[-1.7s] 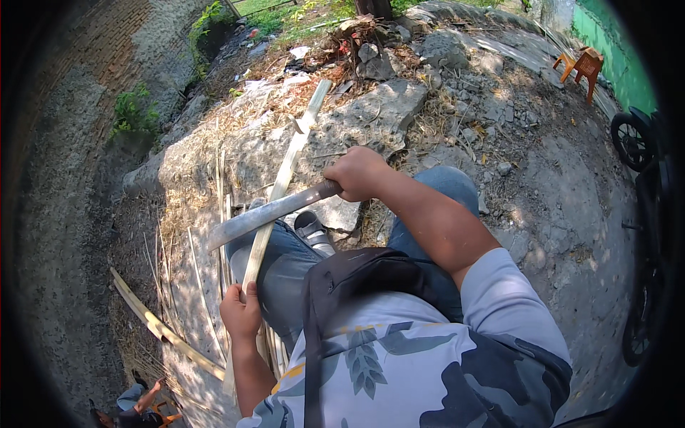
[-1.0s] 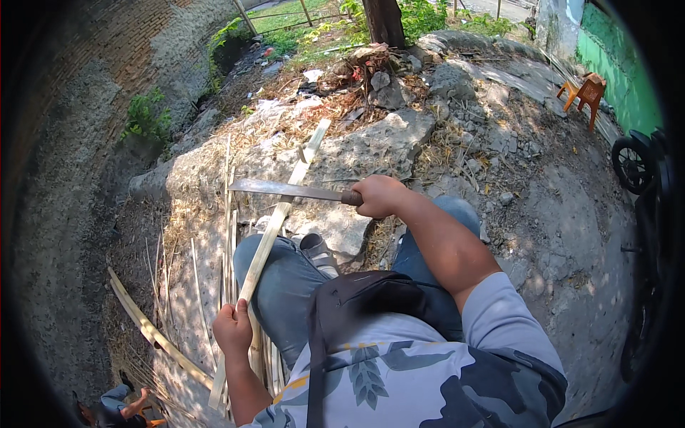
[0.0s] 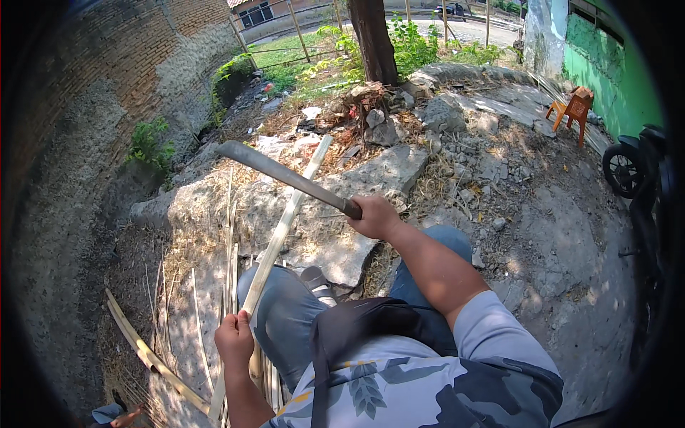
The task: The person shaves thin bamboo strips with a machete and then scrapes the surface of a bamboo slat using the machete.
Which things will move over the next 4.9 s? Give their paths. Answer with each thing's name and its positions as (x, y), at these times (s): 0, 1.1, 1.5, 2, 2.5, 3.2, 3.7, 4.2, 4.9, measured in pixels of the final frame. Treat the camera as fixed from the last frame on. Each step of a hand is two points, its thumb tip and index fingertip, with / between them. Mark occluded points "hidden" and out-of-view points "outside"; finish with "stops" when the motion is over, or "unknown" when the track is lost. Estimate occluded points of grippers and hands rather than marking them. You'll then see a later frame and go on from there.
machete with dark handle: (291, 179) (292, 220) (284, 267) (287, 228) (297, 212) (296, 213) (286, 265) (285, 226) (290, 225)
long pale bamboo slat: (264, 267) (277, 274) (279, 278) (274, 270) (278, 273) (278, 275) (277, 281) (271, 263) (273, 270)
left hand: (242, 310)/(243, 325) (267, 328)/(254, 337) (272, 319)/(258, 327) (262, 328)/(251, 335) stops
right hand: (350, 218)/(352, 210) (357, 233)/(352, 224) (348, 254)/(343, 247) (353, 237)/(350, 229) (361, 227)/(358, 219) (359, 227)/(360, 219) (350, 249)/(344, 243) (352, 237)/(350, 229) (357, 234)/(356, 226)

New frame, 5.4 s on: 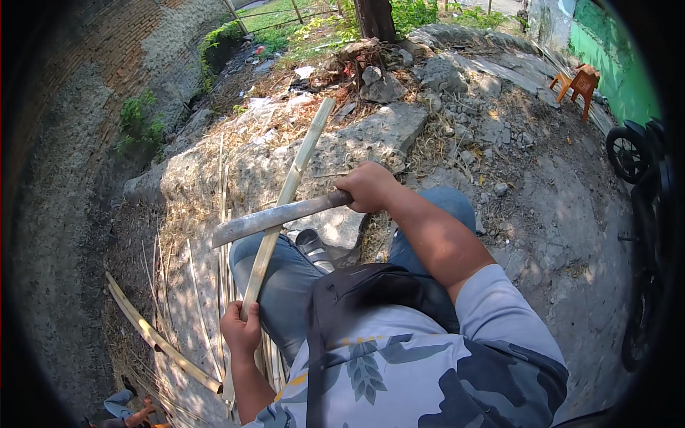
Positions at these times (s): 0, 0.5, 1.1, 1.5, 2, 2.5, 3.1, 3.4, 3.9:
machete with dark handle: (283, 214) (279, 211) (279, 212) (279, 212) (276, 215) (277, 182) (281, 169) (278, 237) (281, 188)
long pale bamboo slat: (268, 242) (268, 240) (268, 240) (267, 240) (263, 243) (255, 226) (263, 232) (274, 244) (277, 239)
right hand: (353, 201)/(347, 194) (348, 203)/(346, 197) (348, 205)/(346, 198) (348, 205)/(346, 199) (347, 207)/(343, 200) (350, 191)/(348, 182) (351, 186)/(351, 178) (346, 214)/(340, 207) (351, 196)/(348, 186)

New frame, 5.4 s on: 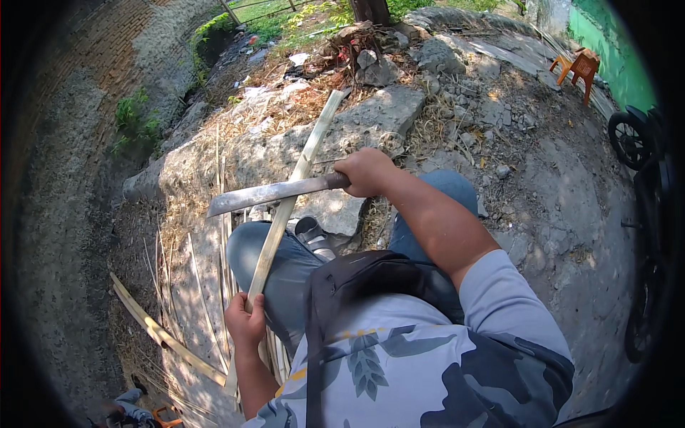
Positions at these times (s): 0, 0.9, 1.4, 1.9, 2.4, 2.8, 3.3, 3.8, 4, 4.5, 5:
machete with dark handle: (278, 192) (278, 189) (281, 185) (284, 173) (277, 208) (282, 191) (291, 153) (280, 199) stops
right hand: (351, 186)/(346, 179) (346, 189)/(345, 183) (353, 181)/(348, 173) (353, 179)/(351, 171) (349, 190)/(346, 181) (352, 186)/(349, 178) (359, 171)/(357, 163) (351, 190)/(346, 183) stops

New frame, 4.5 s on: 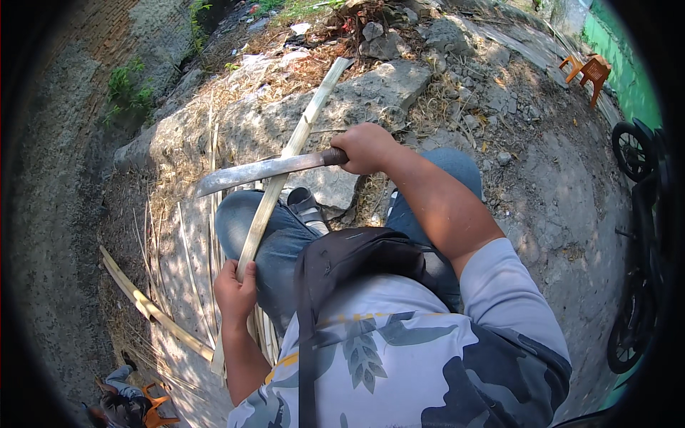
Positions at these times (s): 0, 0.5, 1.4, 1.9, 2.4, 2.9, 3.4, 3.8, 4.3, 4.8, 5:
machete with dark handle: (273, 167) (273, 167) (272, 167) (273, 166) (274, 119) (270, 128) (269, 187) (281, 128) (287, 118) (272, 187) (288, 112)
right hand: (349, 163)/(344, 156) (349, 164)/(343, 157) (342, 165)/(342, 157) (343, 166)/(342, 157) (348, 145)/(347, 138) (344, 146)/(344, 139) (342, 162)/(339, 155) (344, 167)/(349, 157) (359, 141)/(356, 134) (344, 165)/(341, 158) (357, 141)/(356, 132)

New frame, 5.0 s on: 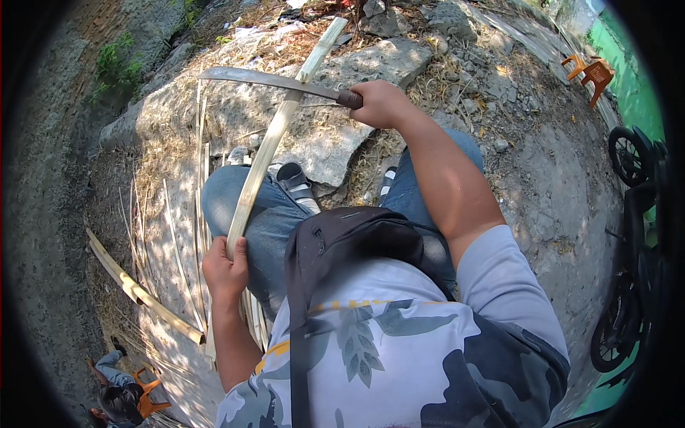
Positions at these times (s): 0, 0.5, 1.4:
machete with dark handle: (283, 82) (267, 146) (263, 144)
long pale bamboo slat: (259, 167) (256, 180) (258, 178)
right hand: (354, 116)/(354, 107) (344, 138)/(341, 130) (344, 141)/(342, 133)

